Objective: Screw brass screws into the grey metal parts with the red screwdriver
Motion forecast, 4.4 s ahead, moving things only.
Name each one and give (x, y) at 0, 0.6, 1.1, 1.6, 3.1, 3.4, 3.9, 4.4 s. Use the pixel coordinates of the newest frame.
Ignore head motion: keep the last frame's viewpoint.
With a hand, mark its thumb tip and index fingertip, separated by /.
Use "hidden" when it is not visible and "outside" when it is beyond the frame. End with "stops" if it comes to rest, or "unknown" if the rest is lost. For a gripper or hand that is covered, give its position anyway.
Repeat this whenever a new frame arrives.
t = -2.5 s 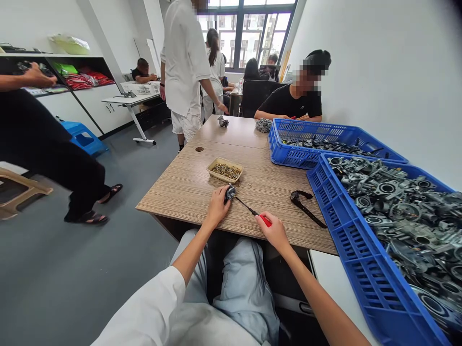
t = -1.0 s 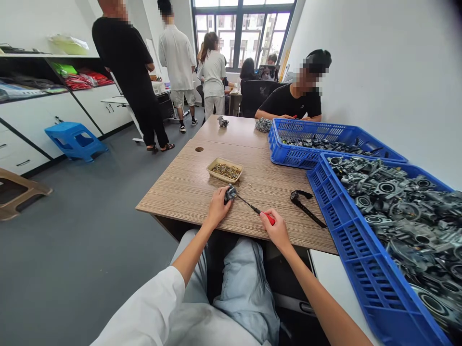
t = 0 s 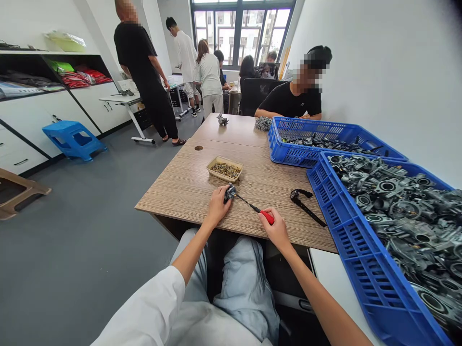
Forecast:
right hand: (260, 213)/(263, 216) (256, 216)/(259, 214) (257, 217)/(257, 217) (256, 217)/(256, 216) (258, 216)/(257, 215) (258, 215)/(257, 216) (258, 216)/(257, 213) (263, 207)/(264, 206)

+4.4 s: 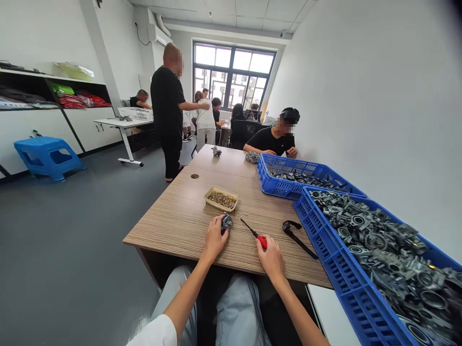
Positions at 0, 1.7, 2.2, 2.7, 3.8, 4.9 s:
left hand: (225, 229)/(226, 215) (221, 227)/(223, 222) stops

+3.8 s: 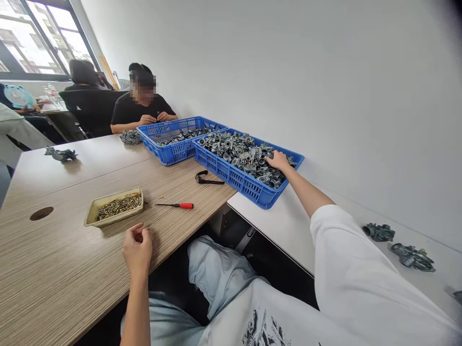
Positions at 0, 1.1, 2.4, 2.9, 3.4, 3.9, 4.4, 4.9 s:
grey metal part: hidden (269, 150) (196, 198) (166, 219) (165, 219) (159, 223) (154, 224) (149, 224)
left hand: (146, 230)/(143, 225) (147, 229)/(144, 226) (151, 222)/(151, 222) (167, 225)/(160, 216) (171, 225)/(161, 215) (167, 225)/(156, 215) (163, 222)/(151, 215) (154, 221)/(144, 218)
right hand: (264, 158)/(273, 154) (267, 152)/(274, 148) (196, 187)/(193, 192) (165, 208)/(164, 217) (164, 207)/(164, 214) (160, 211)/(162, 218) (181, 206)/(181, 199) (189, 201)/(188, 203)

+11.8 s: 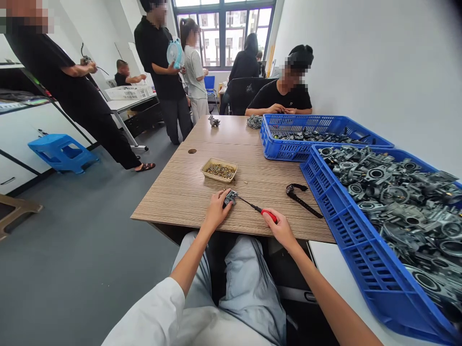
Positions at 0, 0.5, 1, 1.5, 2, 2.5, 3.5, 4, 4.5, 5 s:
left hand: (231, 202)/(231, 189) (231, 201)/(231, 189) (231, 201)/(231, 189) (231, 201)/(231, 189) (231, 202)/(231, 189) (231, 202)/(231, 189) (229, 196)/(223, 187) (228, 196)/(224, 197) (233, 205)/(230, 192) (233, 205)/(231, 189)
right hand: (263, 213)/(260, 213) (263, 213)/(260, 213) (263, 213)/(260, 213) (263, 213)/(259, 213) (263, 214)/(259, 214) (262, 214)/(259, 212) (262, 214)/(259, 214) (263, 213)/(261, 214) (267, 211)/(263, 215) (267, 212)/(268, 223)

